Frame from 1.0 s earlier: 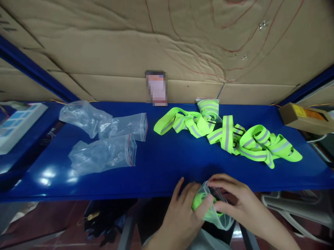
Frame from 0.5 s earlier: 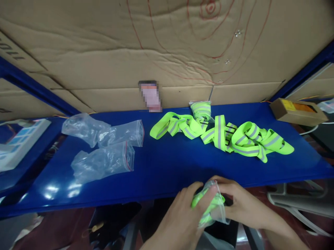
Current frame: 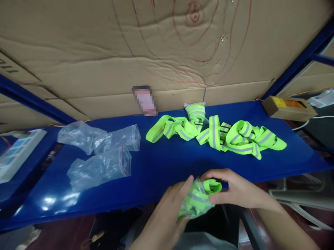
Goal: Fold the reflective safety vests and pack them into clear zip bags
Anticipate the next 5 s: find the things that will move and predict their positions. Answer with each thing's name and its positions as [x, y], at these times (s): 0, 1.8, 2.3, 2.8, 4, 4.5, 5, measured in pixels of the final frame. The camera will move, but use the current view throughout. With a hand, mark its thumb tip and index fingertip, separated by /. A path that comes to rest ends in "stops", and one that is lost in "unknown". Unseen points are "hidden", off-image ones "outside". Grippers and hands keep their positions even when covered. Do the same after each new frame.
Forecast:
clear zip bag: [195, 200] [152, 181] [169, 185] [190, 210] [200, 220] hidden hidden
clear zip bag: [196, 113] [193, 113] [187, 115] [195, 165] [191, 175] [195, 182] [199, 182]
neon reflective strap vest: [204, 194] [225, 116] stops
neon reflective strap vest: [196, 115] [195, 116] [184, 117] [191, 162] [191, 170] [193, 174] [193, 174]
left hand: [181, 213]/[191, 180] [155, 187]/[158, 177] [169, 174]/[178, 174] [192, 179]/[201, 185] [193, 203]/[194, 202] [202, 212]/[208, 213] [208, 207]/[191, 189]
right hand: [207, 196]/[203, 187] [189, 102]/[199, 105] [190, 121]/[197, 106] [208, 176]/[206, 170] [204, 198]/[203, 204] [204, 220]/[210, 215] [213, 164]/[215, 169]

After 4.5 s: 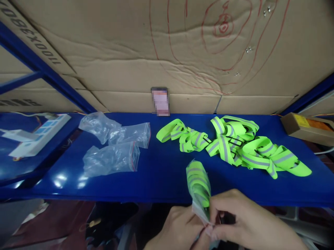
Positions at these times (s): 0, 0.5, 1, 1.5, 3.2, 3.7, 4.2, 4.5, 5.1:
clear zip bag: hidden hidden hidden hidden [136, 212] [190, 161] [197, 153] [171, 203] [58, 230]
clear zip bag: [200, 191] [206, 191] [211, 185] [213, 185] [161, 178] [218, 152] [221, 134] [193, 163] [116, 173]
neon reflective strap vest: [199, 183] [200, 183] [201, 181] [203, 181] [230, 134] [228, 128] hidden hidden hidden
neon reflective strap vest: [183, 136] [183, 136] [183, 136] [183, 136] [183, 136] [195, 127] [199, 117] [201, 123] [201, 123]
neon reflective strap vest: [224, 146] [224, 146] [224, 146] [224, 146] [224, 146] [226, 137] [236, 123] [230, 125] hidden
neon reflective strap vest: [272, 157] [272, 157] [272, 157] [272, 157] [281, 159] [251, 148] [252, 129] [256, 133] [256, 133]
left hand: [205, 226]/[211, 228] [213, 222]/[197, 198] [197, 184]/[193, 162] [194, 188]/[205, 169] [144, 177]/[148, 167] [206, 152]/[203, 150] [209, 139]/[206, 136] [176, 181]/[173, 181] [82, 195]/[77, 167]
right hand: [207, 235]/[214, 231] [222, 177]/[224, 182] [227, 188]/[227, 181] [217, 194]/[213, 173] [232, 154]/[238, 131] [249, 160]/[261, 137] [252, 144]/[267, 123] [225, 208]/[235, 170] [143, 168]/[153, 162]

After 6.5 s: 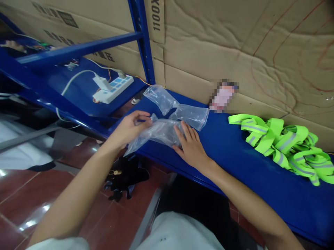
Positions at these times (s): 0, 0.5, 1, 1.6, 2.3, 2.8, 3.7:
clear zip bag: [137, 141] [141, 162] [158, 174] [147, 168] [148, 163] [154, 165] [154, 174]
clear zip bag: [163, 132] [176, 144] [190, 157] [170, 135] [161, 138] [170, 135] [170, 135]
clear zip bag: [190, 116] [190, 116] [190, 116] [190, 116] [190, 116] [190, 116] [197, 149]
left hand: [154, 123]/[152, 117] [150, 140]/[147, 135] [169, 148]/[169, 147] [145, 143]/[141, 149] [153, 147]/[153, 141] [161, 140]/[160, 135] [170, 146]/[162, 137]
right hand: [173, 146]/[174, 127] [164, 129]/[165, 127] [179, 137]/[172, 132] [145, 106]/[150, 105] [156, 120]/[151, 115] [195, 97]/[192, 94] [177, 119]/[179, 125]

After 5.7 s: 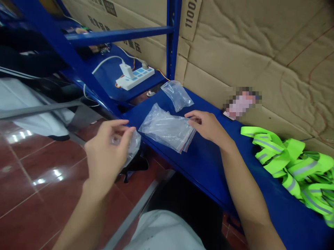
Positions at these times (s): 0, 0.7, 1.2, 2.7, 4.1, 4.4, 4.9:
clear zip bag: [130, 147] [165, 158] [157, 159] [193, 210] [150, 154] [143, 153] [155, 154]
clear zip bag: [177, 95] [177, 95] [171, 86] [237, 168] [180, 133] [175, 128] [178, 130]
left hand: [138, 130]/[132, 121] [173, 150]/[176, 138] [165, 141]/[166, 135] [212, 189]/[215, 175] [164, 133]/[165, 138] [152, 132]/[154, 135] [161, 140]/[162, 132]
right hand: [190, 122]/[185, 117] [164, 117]/[162, 109] [188, 98]/[182, 97] [247, 182]/[227, 154] [197, 127]/[197, 109] [167, 128]/[170, 116] [174, 124]/[172, 114]

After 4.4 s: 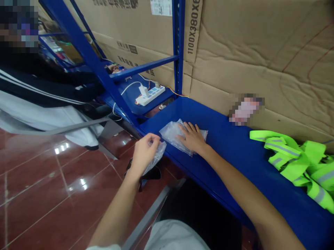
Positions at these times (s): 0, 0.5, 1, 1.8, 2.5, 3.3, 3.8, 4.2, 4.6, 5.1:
clear zip bag: [156, 156] [166, 158] [163, 159] [200, 153] [186, 153] [182, 149] [190, 145] [201, 150] [194, 140] [182, 135]
left hand: [163, 137]/[164, 140] [171, 145]/[172, 138] [166, 141]/[161, 129] [187, 153]/[181, 131] [184, 156]/[180, 141] [160, 134]/[162, 133] unknown
right hand: [176, 135]/[178, 124] [182, 130]/[179, 122] [188, 122]/[181, 116] [215, 145]/[217, 133] [200, 151]/[197, 136] [200, 147]/[201, 152] [203, 151]/[196, 139] [221, 141]/[210, 132] [211, 129]/[209, 125] [177, 141]/[179, 128]

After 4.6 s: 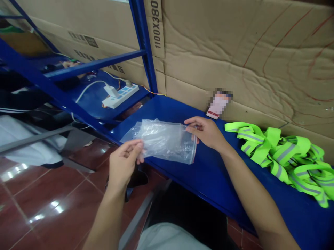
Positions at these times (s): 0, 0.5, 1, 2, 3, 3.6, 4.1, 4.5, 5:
clear zip bag: [168, 142] [157, 137] [158, 136] [199, 134] stops
neon reflective strap vest: [252, 140] [252, 140] [252, 140] [252, 140] [245, 143] [245, 146] [235, 151] [242, 156] [240, 154]
neon reflective strap vest: [312, 181] [312, 181] [312, 181] [312, 181] [312, 181] [318, 175] outside stops
left hand: [145, 144]/[143, 140] [145, 129]/[147, 120] [147, 125]/[150, 118] [209, 155]/[216, 145] [234, 161]/[242, 149] [239, 159]/[240, 148] [237, 157]/[231, 137] [237, 158]/[237, 147] [239, 155]/[238, 148]
right hand: [185, 128]/[183, 124] [154, 144]/[156, 129] [157, 139]/[160, 127] [278, 156]/[283, 145] [243, 169]/[239, 158] [327, 163]/[323, 160] [239, 176]/[230, 171] [258, 172]/[250, 168] [252, 165]/[248, 159]

